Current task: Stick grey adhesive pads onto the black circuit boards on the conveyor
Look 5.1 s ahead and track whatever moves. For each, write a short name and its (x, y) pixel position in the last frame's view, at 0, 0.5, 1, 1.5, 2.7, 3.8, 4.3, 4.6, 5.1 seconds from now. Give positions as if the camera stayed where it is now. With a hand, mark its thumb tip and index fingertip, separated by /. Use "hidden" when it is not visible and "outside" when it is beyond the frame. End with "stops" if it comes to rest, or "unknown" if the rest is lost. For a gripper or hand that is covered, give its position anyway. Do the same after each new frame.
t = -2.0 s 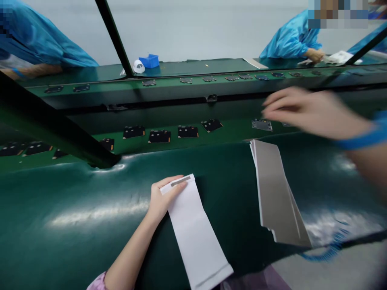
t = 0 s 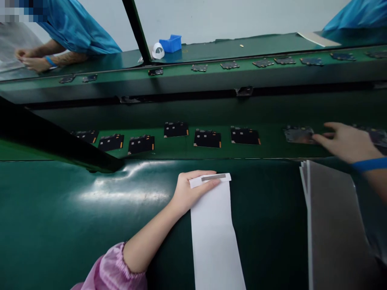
white backing sheet: (214, 230) (214, 233) (215, 229) (216, 229) (214, 231) (213, 235) (212, 232) (213, 231) (214, 222)

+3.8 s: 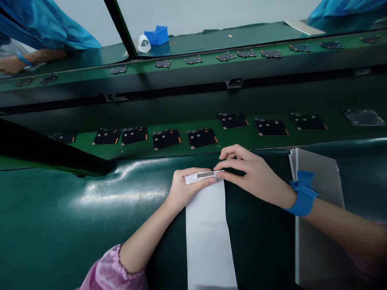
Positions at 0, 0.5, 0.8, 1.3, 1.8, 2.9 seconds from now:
white backing sheet: (207, 228) (207, 225) (208, 224) (209, 215) (207, 227) (209, 221)
right hand: (219, 170)/(217, 174) (217, 171)/(214, 178) (242, 129)/(244, 132) (259, 113)/(261, 116) (237, 141)/(238, 145) (262, 124)/(264, 127)

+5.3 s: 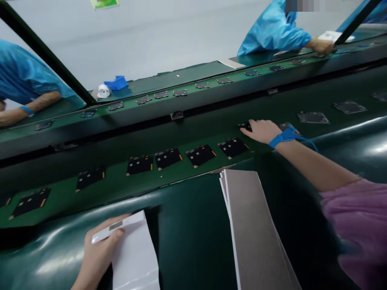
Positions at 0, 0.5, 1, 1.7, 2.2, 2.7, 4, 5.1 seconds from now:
white backing sheet: (134, 254) (135, 263) (133, 289) outside outside outside (164, 289) (166, 282)
black circuit board: (247, 126) (258, 125) (259, 133) (206, 173) (206, 173) (206, 173) hidden hidden
left hand: (123, 221)/(126, 221) (125, 223)/(129, 218) (130, 223)/(135, 216) (151, 239)/(158, 237) (157, 229)/(162, 230) (160, 232)/(163, 231) (162, 222)/(170, 221) (164, 221)/(171, 223)
right hand: (240, 130)/(249, 125) (256, 125)/(259, 118) (261, 122)/(253, 128) (148, 228)/(147, 232) (155, 221)/(155, 227) (153, 221)/(156, 227) (253, 128)/(257, 123) (248, 128)/(248, 129)

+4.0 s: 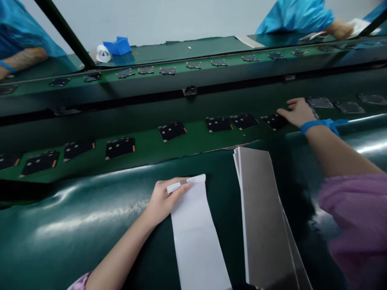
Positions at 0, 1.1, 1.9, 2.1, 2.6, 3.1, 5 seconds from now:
white backing sheet: (195, 234) (196, 230) (194, 227) (194, 225) (192, 224) (189, 220) (174, 208)
left hand: (188, 184)/(193, 185) (191, 183)/(195, 187) (190, 183)/(195, 186) (191, 183)/(196, 186) (190, 183)/(195, 183) (189, 182)/(192, 184) (192, 178)/(181, 181)
right hand: (274, 109)/(278, 105) (268, 110)/(266, 111) (274, 111)/(274, 113) (276, 110)/(278, 112) (286, 107)/(285, 108) (291, 105)/(296, 101) (294, 106)/(301, 104)

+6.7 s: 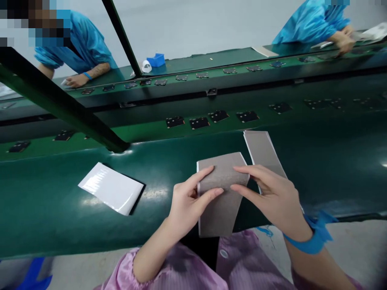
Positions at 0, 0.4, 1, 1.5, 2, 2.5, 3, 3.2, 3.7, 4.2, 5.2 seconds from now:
grey adhesive pad sheet: (220, 189) (218, 193) (228, 192) (309, 162) (320, 156) (349, 150) outside outside outside outside outside
left hand: (221, 191)/(213, 171) (214, 191)/(212, 184) (250, 174)/(248, 174) outside outside outside outside outside outside outside unknown
right hand: (233, 183)/(227, 172) (234, 186)/(230, 185) (281, 166)/(273, 163) outside outside outside outside outside outside outside outside

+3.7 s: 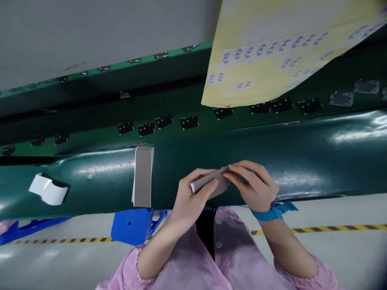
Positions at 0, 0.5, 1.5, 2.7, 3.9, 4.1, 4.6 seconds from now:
grey adhesive pad sheet: (211, 182) (208, 183) (212, 196) (213, 195) (236, 193) stops
left hand: (218, 179)/(222, 176) (215, 182)/(220, 178) (221, 197)/(224, 198) (222, 193)/(224, 194) (245, 194)/(248, 192) (245, 195)/(251, 193) (243, 196)/(240, 193)
right hand: (228, 169)/(224, 168) (223, 172)/(224, 172) (228, 180)/(228, 181) (230, 178)/(227, 175) (257, 177)/(255, 180) (258, 178)/(259, 181) (243, 186)/(244, 177)

